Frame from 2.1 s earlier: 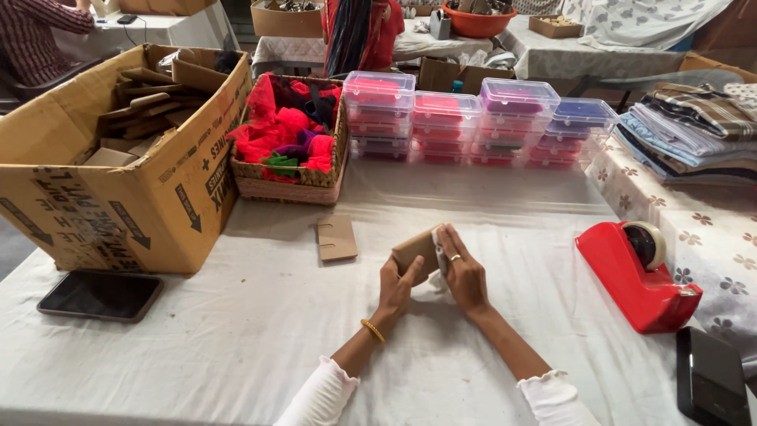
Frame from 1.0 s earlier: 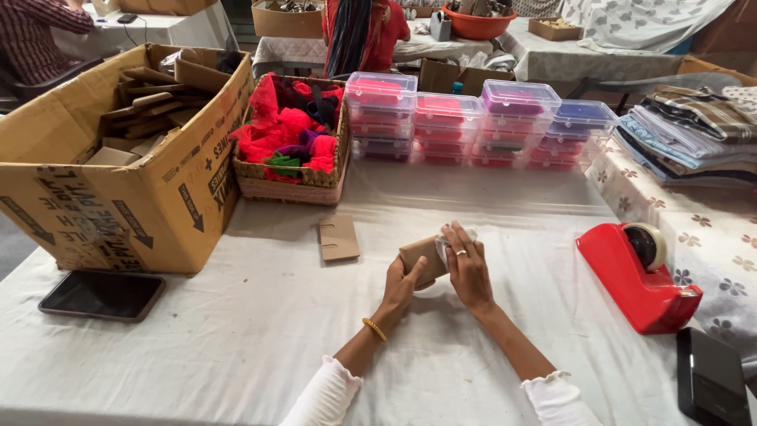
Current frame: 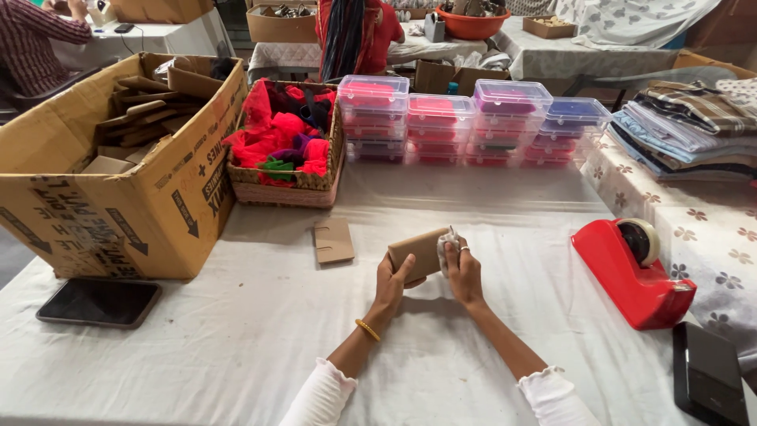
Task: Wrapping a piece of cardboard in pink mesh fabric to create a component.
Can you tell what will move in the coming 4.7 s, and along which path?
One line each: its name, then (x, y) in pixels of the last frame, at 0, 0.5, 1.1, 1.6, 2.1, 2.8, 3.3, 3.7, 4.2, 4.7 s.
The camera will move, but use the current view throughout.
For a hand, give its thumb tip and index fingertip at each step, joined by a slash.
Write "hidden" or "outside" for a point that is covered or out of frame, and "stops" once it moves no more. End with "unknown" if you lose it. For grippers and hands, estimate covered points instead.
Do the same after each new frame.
brown slotted cardboard piece: (419, 254) (423, 262) (404, 252) (409, 270) (412, 267) (407, 260) (395, 257) (398, 256) (395, 252) (398, 242)
crumpled white cloth: (447, 247) (449, 246) (434, 258) (410, 258) (416, 253) (413, 255) (403, 255) (414, 254) (412, 258) (405, 260)
left hand: (411, 254)/(411, 247) (419, 260)/(418, 251) (402, 252)/(398, 247) (430, 287)/(410, 254) (434, 285)/(410, 241) (429, 278)/(400, 237) (425, 271)/(395, 236) (422, 271)/(396, 246) (417, 264)/(390, 243) (426, 270)/(393, 228)
right hand: (448, 243)/(447, 237) (455, 240)/(456, 219) (437, 256)/(440, 233) (416, 267)/(411, 249) (424, 259)/(417, 242) (430, 269)/(411, 249) (415, 269)/(406, 252) (424, 262)/(417, 245) stops

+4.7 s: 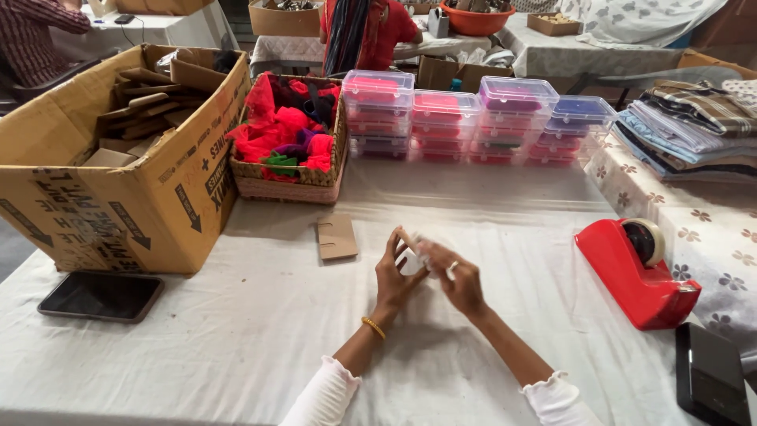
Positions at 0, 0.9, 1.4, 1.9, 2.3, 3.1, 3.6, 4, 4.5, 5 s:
brown slotted cardboard piece: (405, 239) (410, 242) (417, 246) (422, 251) (421, 262) (429, 257) (417, 256) (400, 245) (404, 249) (416, 242)
crumpled white cloth: (412, 257) (413, 259) (420, 263) (420, 265) (428, 254) (450, 256) (441, 250) (435, 251) (436, 260) (440, 256)
left hand: (433, 267)/(399, 225) (434, 270)/(408, 227) (440, 280)/(423, 230) (433, 277)/(428, 237) (426, 274)/(431, 251) (435, 268)/(429, 251) (419, 267)/(418, 255) (403, 245)/(394, 240) (407, 248)/(398, 243) (421, 255)/(401, 228)
right hand: (431, 258)/(425, 247) (426, 263)/(419, 248) (430, 260)/(423, 245) (428, 262)/(416, 250) (434, 254)/(429, 235) (460, 248)/(448, 228) (454, 250)/(438, 231) (443, 257)/(440, 239) (442, 252)/(443, 234) (447, 248)/(452, 233)

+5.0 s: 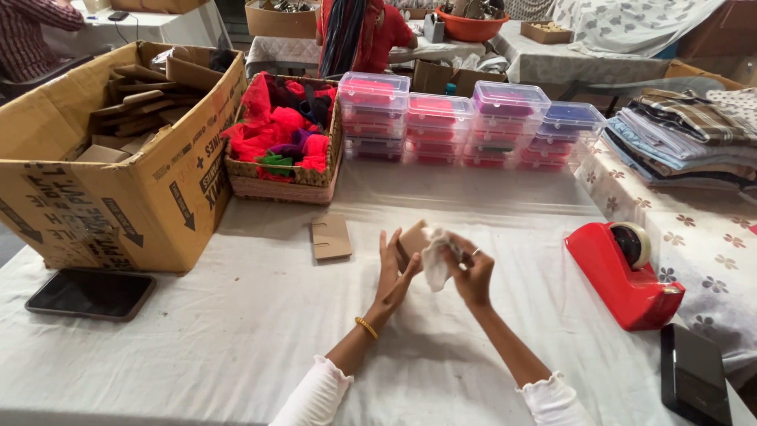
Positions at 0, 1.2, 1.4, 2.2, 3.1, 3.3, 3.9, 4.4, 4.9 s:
brown slotted cardboard piece: (413, 243) (427, 262) (414, 267) (420, 264) (420, 265) (420, 265) (419, 272) (427, 264) (427, 267)
crumpled white cloth: (436, 257) (416, 255) (425, 254) (441, 255) (417, 256) (416, 260) (429, 262) (430, 273) (445, 242)
left hand: (418, 255)/(398, 228) (392, 250)/(415, 250) (393, 250)/(410, 250) (431, 287)/(409, 245) (426, 289)/(417, 244) (432, 286)/(422, 244) (422, 278)/(419, 249) (430, 287)/(422, 248) (431, 286)/(424, 248)
right hand: (443, 248)/(448, 234) (406, 279)/(404, 259) (432, 262)/(428, 240) (458, 257)/(447, 244) (426, 263)/(418, 251) (416, 273)/(416, 255) (427, 263)/(425, 252) (425, 270)/(422, 259) (438, 253)/(441, 245)

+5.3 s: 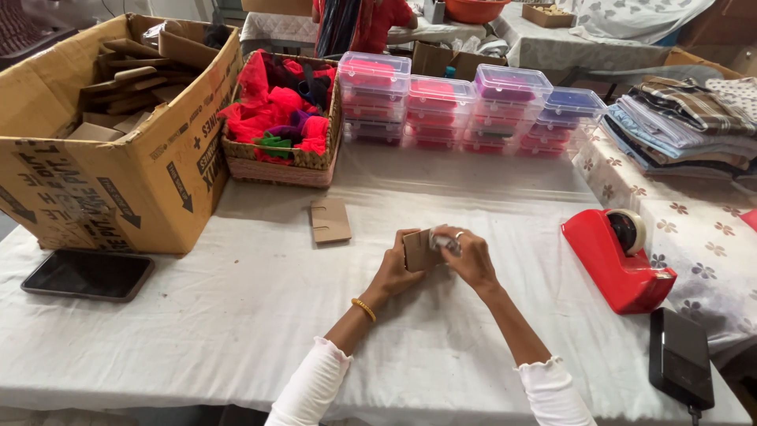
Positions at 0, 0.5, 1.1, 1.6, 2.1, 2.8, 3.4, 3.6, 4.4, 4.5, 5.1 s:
crumpled white cloth: (445, 241) (454, 236) (453, 240) (419, 246) (410, 243) (407, 248) (410, 257) (435, 254) (453, 247) (431, 252) (444, 250)
left hand: (430, 270)/(419, 230) (427, 271)/(423, 232) (423, 271)/(423, 231) (427, 273)/(417, 234) (429, 274)/(424, 240) (425, 272)/(414, 230) (424, 266)/(408, 230) (424, 272)/(406, 227) (427, 269)/(406, 228) (429, 268)/(408, 228) (427, 264)/(402, 226)
right hand: (441, 245)/(435, 230) (449, 238)/(447, 226) (446, 236)/(447, 224) (418, 250)/(418, 233) (410, 255)/(405, 243) (406, 263)/(400, 249) (407, 266)/(403, 247) (431, 261)/(427, 246) (446, 254)/(443, 245) (421, 258)/(419, 246) (438, 254)/(434, 242)

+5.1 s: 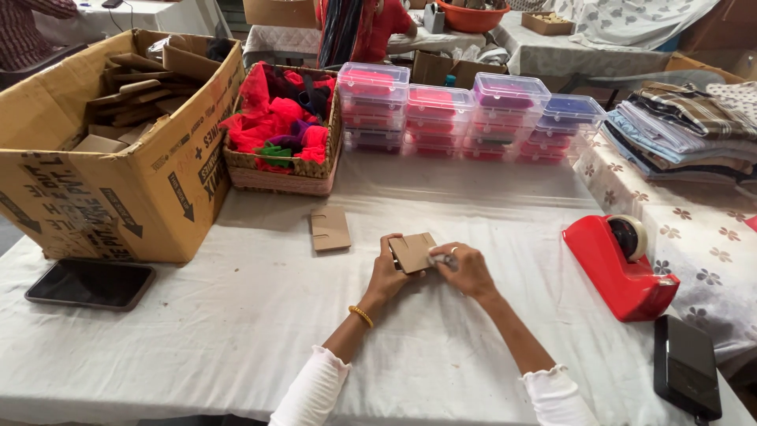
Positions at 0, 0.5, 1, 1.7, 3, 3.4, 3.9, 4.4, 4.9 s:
brown slotted cardboard piece: (413, 252) (415, 252) (421, 247) (428, 253) (442, 237) (450, 230) (420, 237) (448, 250) (446, 253)
brown slotted cardboard piece: (329, 228) (329, 228) (329, 228) (329, 228) (344, 229) (412, 242) (406, 243) (441, 247) (437, 252)
crumpled white cloth: (442, 259) (449, 259) (416, 261) (457, 242) (510, 239) stops
left hand: (426, 273)/(400, 235) (427, 277)/(403, 235) (403, 242)/(403, 236) (427, 264)/(417, 238) (362, 249)/(337, 221) (416, 267)/(398, 224) (423, 269)/(400, 224) (432, 283)/(435, 241) (421, 254)/(412, 227)
right hand: (437, 263)/(432, 251) (450, 266)/(439, 252) (424, 269)/(414, 259) (458, 244)/(454, 237) (454, 239)/(449, 240) (457, 243)/(465, 231) (432, 263)/(436, 231) (426, 283)/(459, 226) (422, 290)/(461, 222)

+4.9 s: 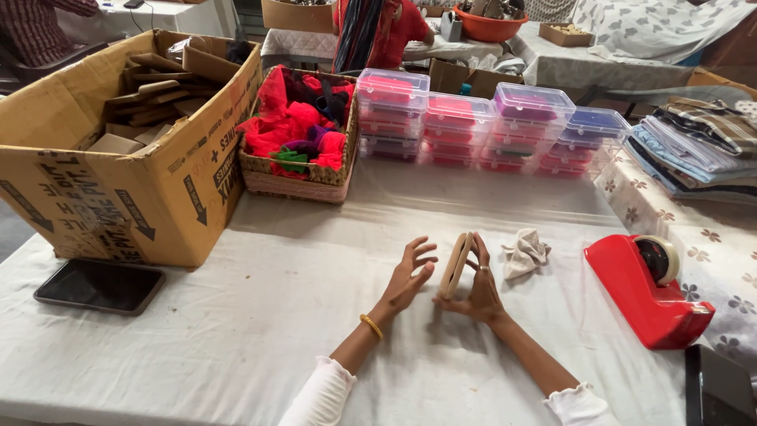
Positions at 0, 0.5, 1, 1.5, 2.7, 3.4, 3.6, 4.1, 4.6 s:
brown slotted cardboard piece: (459, 265) (445, 270) (446, 271) (446, 272) (446, 275) stops
brown slotted cardboard piece: (451, 264) (431, 264) (438, 267) (439, 268) (438, 273) stops
left hand: (434, 265)/(425, 237) (415, 253)/(448, 251) (438, 263)/(441, 255) (444, 267)/(444, 255) (446, 270)/(443, 252) (347, 184)/(332, 165) (345, 189)/(332, 182) (349, 192)/(334, 180) (356, 156)/(334, 143)
right hand: (433, 302)/(476, 234) (426, 310)/(463, 239) (427, 307)/(464, 240) (428, 310)/(465, 241) (428, 315)/(465, 242) (425, 318)/(467, 245) stops

